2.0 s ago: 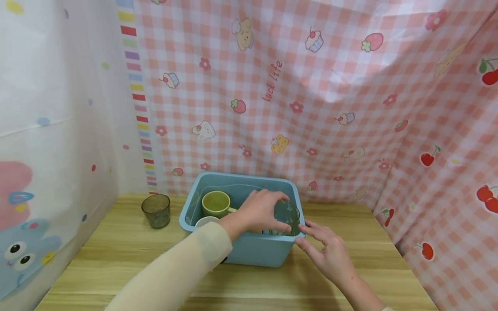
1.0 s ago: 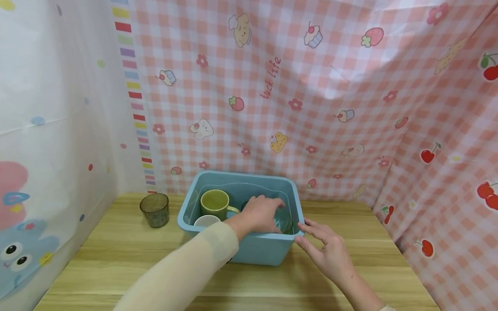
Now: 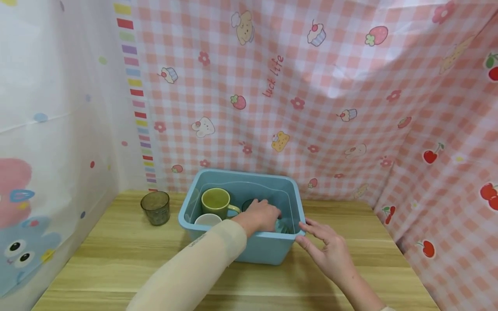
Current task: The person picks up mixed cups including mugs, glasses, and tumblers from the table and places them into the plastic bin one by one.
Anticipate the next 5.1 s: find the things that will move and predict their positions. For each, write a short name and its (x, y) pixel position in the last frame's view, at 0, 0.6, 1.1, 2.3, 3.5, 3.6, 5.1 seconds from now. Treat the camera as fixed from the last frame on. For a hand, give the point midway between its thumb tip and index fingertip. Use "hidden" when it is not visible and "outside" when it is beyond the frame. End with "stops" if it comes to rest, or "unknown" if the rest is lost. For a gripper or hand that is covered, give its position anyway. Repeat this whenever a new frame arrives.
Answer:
left hand: (277, 220) (274, 221) (281, 220) (233, 180) (167, 169) (164, 175) (164, 195)

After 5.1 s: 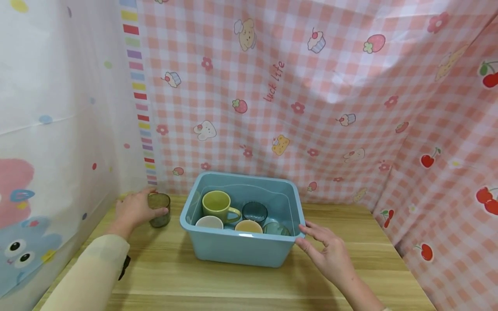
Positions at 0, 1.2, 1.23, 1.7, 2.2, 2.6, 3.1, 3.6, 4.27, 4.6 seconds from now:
smoky gray glass tumbler: (158, 210) (158, 210) (158, 210) (158, 210) (155, 211) (153, 210) (150, 207) (148, 200) (151, 193) (155, 188)
left hand: (165, 197) (165, 198) (165, 198) (165, 198) (162, 198) (160, 198) (156, 195) (155, 189) (158, 182) (162, 178)

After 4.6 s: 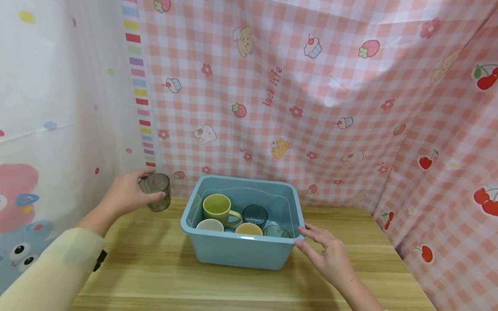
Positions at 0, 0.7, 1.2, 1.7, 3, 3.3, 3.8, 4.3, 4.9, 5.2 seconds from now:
smoky gray glass tumbler: (156, 192) (164, 182) (172, 178) (178, 176) (197, 176) (202, 178) (212, 182) (223, 185) (232, 187) (242, 187)
left hand: (164, 182) (171, 172) (178, 169) (184, 167) (201, 167) (207, 169) (217, 172) (228, 176) (237, 178) (247, 179)

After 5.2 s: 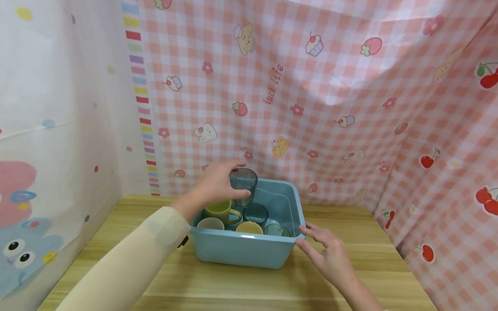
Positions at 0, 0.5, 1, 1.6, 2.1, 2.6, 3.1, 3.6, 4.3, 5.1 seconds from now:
smoky gray glass tumbler: (243, 186) (257, 191) (267, 195) (279, 199) (282, 201) (281, 205) (282, 206) (280, 211) (277, 214) (277, 217)
left hand: (247, 178) (260, 185) (270, 189) (280, 194) (282, 197) (282, 201) (281, 201) (278, 207) (275, 207) (274, 207)

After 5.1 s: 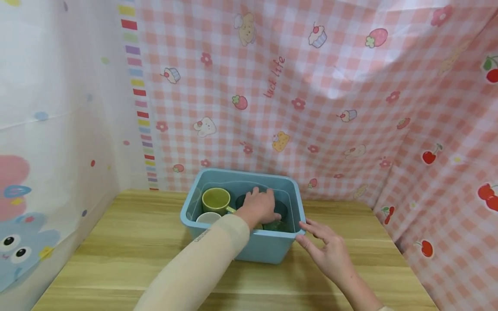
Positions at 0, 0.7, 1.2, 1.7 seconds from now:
left hand: (273, 202) (251, 187) (212, 181) (189, 191)

